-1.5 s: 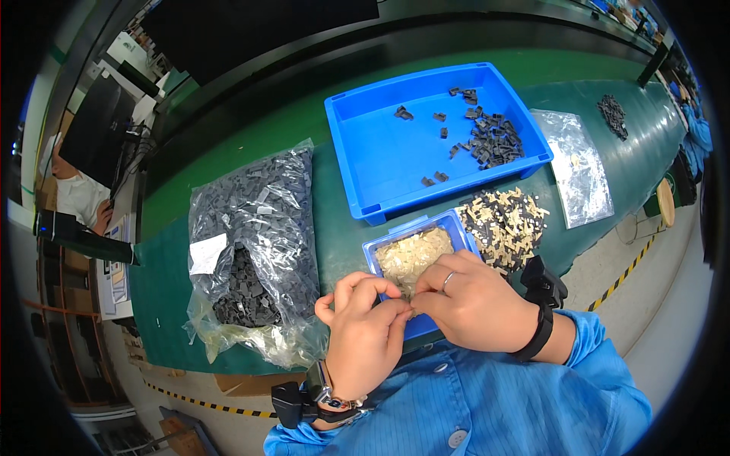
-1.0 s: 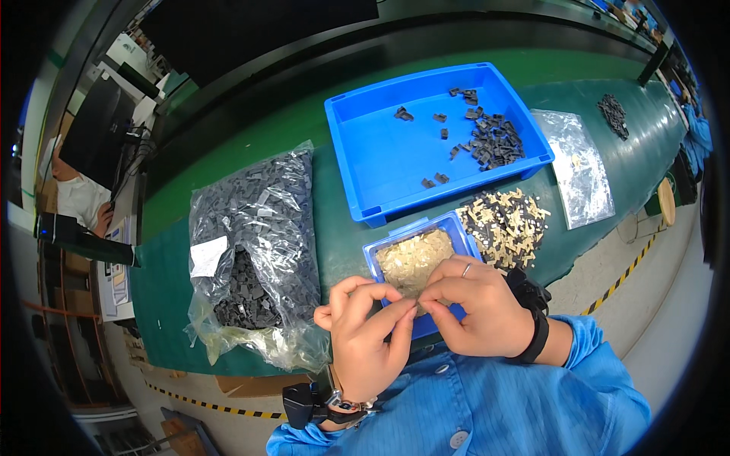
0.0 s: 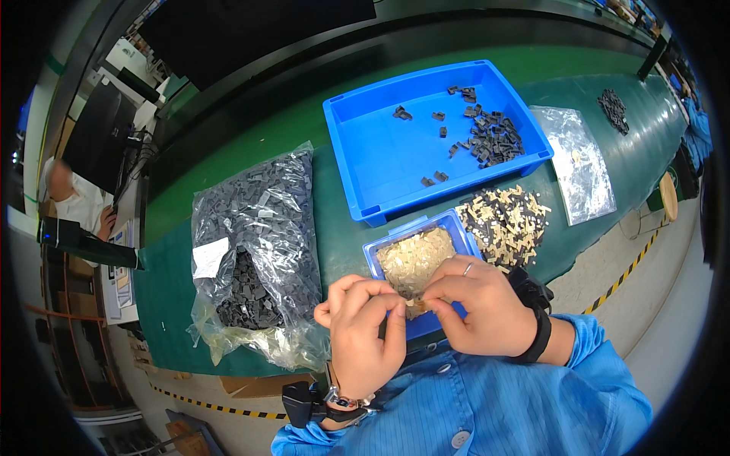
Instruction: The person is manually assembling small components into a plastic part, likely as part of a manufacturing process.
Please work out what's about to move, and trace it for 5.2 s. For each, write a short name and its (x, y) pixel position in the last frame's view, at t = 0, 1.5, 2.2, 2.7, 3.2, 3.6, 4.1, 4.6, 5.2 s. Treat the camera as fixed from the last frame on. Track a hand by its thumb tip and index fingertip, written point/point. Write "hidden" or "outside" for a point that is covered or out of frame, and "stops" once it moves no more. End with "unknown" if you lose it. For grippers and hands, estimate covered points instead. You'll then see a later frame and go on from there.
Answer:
small black adhesive strip: (414, 303) (437, 308) (432, 302) (431, 281) (428, 310) (423, 311) (420, 311) hidden hidden
small dark grey plastic part: hidden hidden (306, 316) (425, 311) (415, 319) (413, 320) (411, 324) (419, 344) (398, 303)
left hand: (402, 308)/(400, 307) (380, 321)/(383, 312) (299, 321)/(293, 308) (406, 320)/(410, 305) (395, 320)/(400, 314) (394, 319)/(399, 315) (394, 323)/(395, 320) (404, 333)/(408, 333) (394, 306)/(396, 296)
right hand: (434, 305)/(431, 304) (440, 309)/(446, 308) (436, 320)/(434, 303) (429, 322)/(426, 288) (428, 326)/(425, 319) (425, 326)/(424, 321) (423, 321)/(419, 323) (431, 352)/(416, 332) (404, 313)/(399, 294)

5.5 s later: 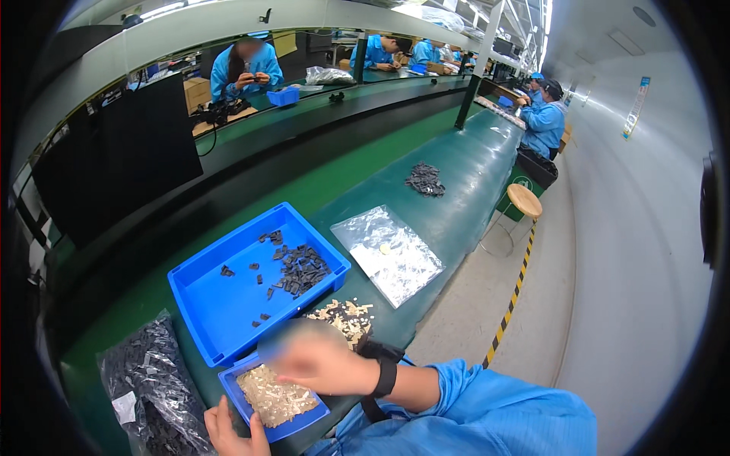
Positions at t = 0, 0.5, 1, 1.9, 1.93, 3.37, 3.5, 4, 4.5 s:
left hand: (253, 416)/(226, 399) (278, 426)/(248, 409) (287, 431)/(249, 412) (270, 428)/(232, 405) (270, 427)/(232, 405) (269, 425)/(243, 405) (271, 424)/(244, 405) (271, 424)/(266, 413) (278, 415)/(278, 410)
right hand: (279, 381)/(276, 367) (348, 287)/(342, 280) (335, 313)/(333, 305) (337, 308)/(337, 303) (337, 307)/(336, 301) (331, 311)/(335, 311) (332, 307)/(336, 307) (310, 369)/(300, 358) (285, 409)/(280, 404)

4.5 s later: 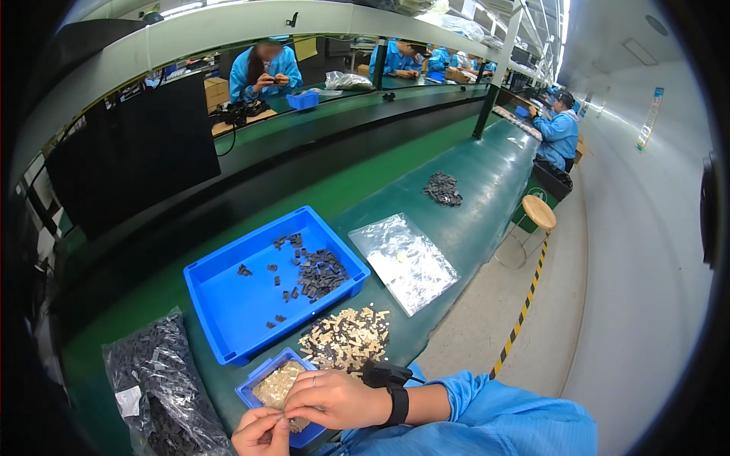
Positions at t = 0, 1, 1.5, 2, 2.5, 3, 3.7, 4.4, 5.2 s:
left hand: (285, 420)/(285, 415) (277, 428)/(277, 426) (288, 424)/(286, 420) (274, 424)/(275, 421) (288, 427)/(285, 417) (286, 426)/(282, 419) (287, 426)/(282, 422) (270, 426)/(267, 422) (275, 433)/(275, 450)
right hand: (292, 414)/(287, 409) (290, 426)/(280, 421) (306, 420)/(294, 418) (307, 407)/(293, 405) (293, 418)/(283, 411) (293, 420)/(285, 415) (305, 423)/(291, 419) (309, 403)/(303, 400) (296, 425)/(298, 421)

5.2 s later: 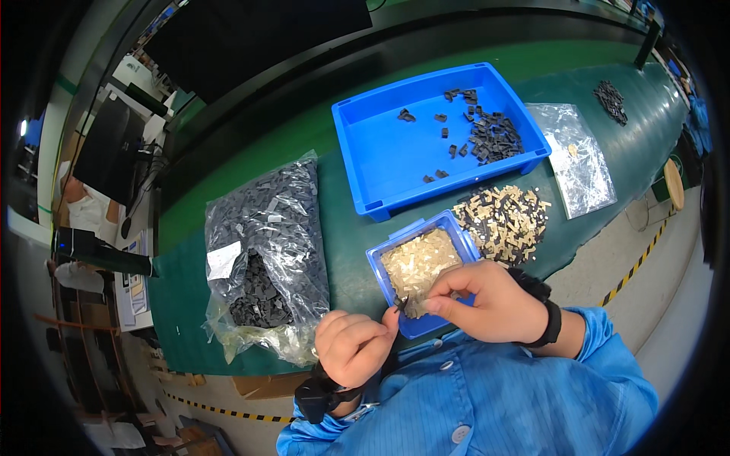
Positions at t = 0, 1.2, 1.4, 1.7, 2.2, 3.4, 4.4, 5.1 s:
small black adhesive strip: (400, 303) (446, 295) (441, 295) (394, 307) (425, 312) (418, 322) hidden hidden
small dark grey plastic part: hidden hidden (271, 292) (364, 338) (408, 321) (409, 331) hidden hidden
left hand: (393, 314)/(388, 337) (275, 295)/(269, 292) (268, 301)/(267, 295) (364, 335)/(356, 332) (395, 322)/(394, 318) (398, 325)/(401, 326) (382, 303)/(374, 300) (388, 303)/(371, 273)
right hand: (427, 309)/(427, 305) (447, 304)/(453, 301) (445, 305)/(451, 300) (406, 347)/(398, 307) (427, 328)/(424, 308) (425, 338)/(429, 333) (445, 267)/(442, 250) (498, 231)/(496, 222)

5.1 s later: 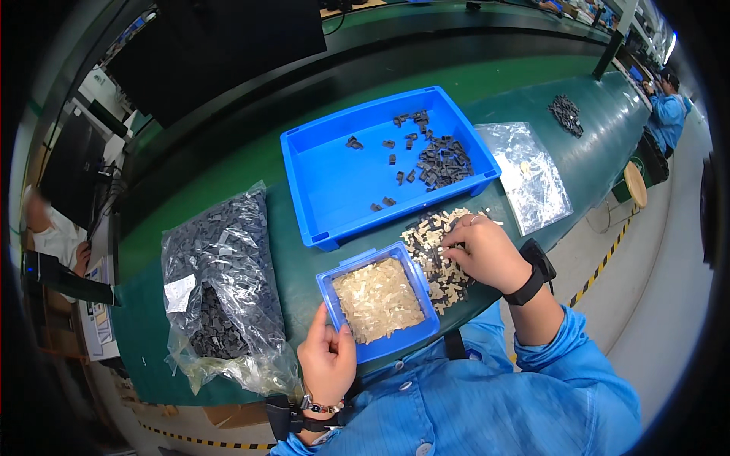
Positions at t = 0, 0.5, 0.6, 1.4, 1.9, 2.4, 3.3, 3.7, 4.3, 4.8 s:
small black adhesive strip: hidden hidden hidden hidden hidden (377, 310) (365, 318) (363, 320) (370, 323) (370, 326)
left hand: (344, 329)/(324, 301) (338, 330)/(302, 299) (335, 331)/(301, 299) (333, 327)/(320, 303) (358, 337)/(356, 325) (378, 323)/(375, 306) (365, 328)/(364, 323) (354, 326)/(351, 323) (364, 330)/(360, 322) (367, 331)/(364, 325)
right hand: (450, 253)/(447, 245) (458, 243)/(453, 237) (458, 242)/(449, 234) (456, 237)/(447, 233) (420, 280)/(413, 272) (392, 315)/(373, 296) (384, 329)/(379, 324) (396, 307)/(392, 305) (386, 329)/(384, 329) (384, 329)/(380, 331)

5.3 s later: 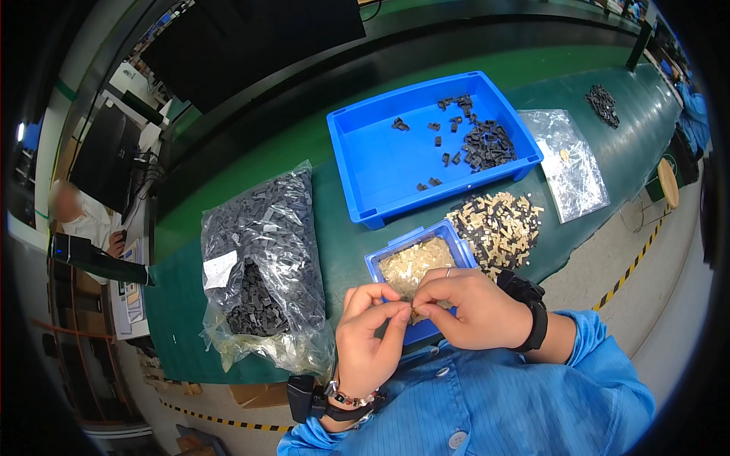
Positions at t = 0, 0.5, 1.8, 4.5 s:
small black adhesive strip: (411, 306) hidden (442, 289) (413, 310)
left hand: (407, 312)/(405, 306) (398, 306)/(396, 302) (371, 324)/(367, 309) (390, 323)/(390, 320)
right hand: (426, 310)/(422, 312) (440, 302)/(436, 303) (445, 296)/(448, 295) (417, 323)/(418, 317)

